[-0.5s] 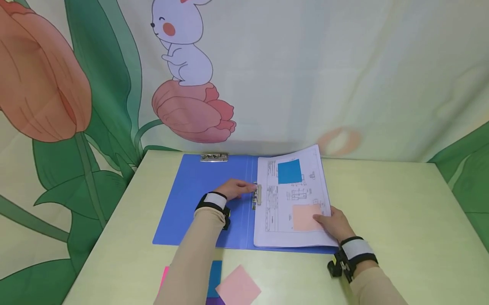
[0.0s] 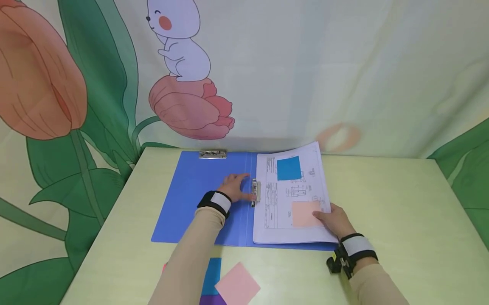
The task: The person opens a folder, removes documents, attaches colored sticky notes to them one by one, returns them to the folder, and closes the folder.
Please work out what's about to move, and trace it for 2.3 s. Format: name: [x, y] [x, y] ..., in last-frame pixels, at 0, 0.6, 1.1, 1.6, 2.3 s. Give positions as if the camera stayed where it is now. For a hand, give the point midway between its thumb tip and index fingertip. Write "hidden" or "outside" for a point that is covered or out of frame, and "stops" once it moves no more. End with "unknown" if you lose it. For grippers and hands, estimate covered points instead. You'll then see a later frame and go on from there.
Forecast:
blue folder: [243, 199] [243, 199] [243, 199] [244, 198] [288, 190]
left hand: [247, 182] [229, 181] [166, 215] [166, 204] [300, 219]
right hand: [304, 202] [307, 201] [306, 221] [309, 223] [309, 225]

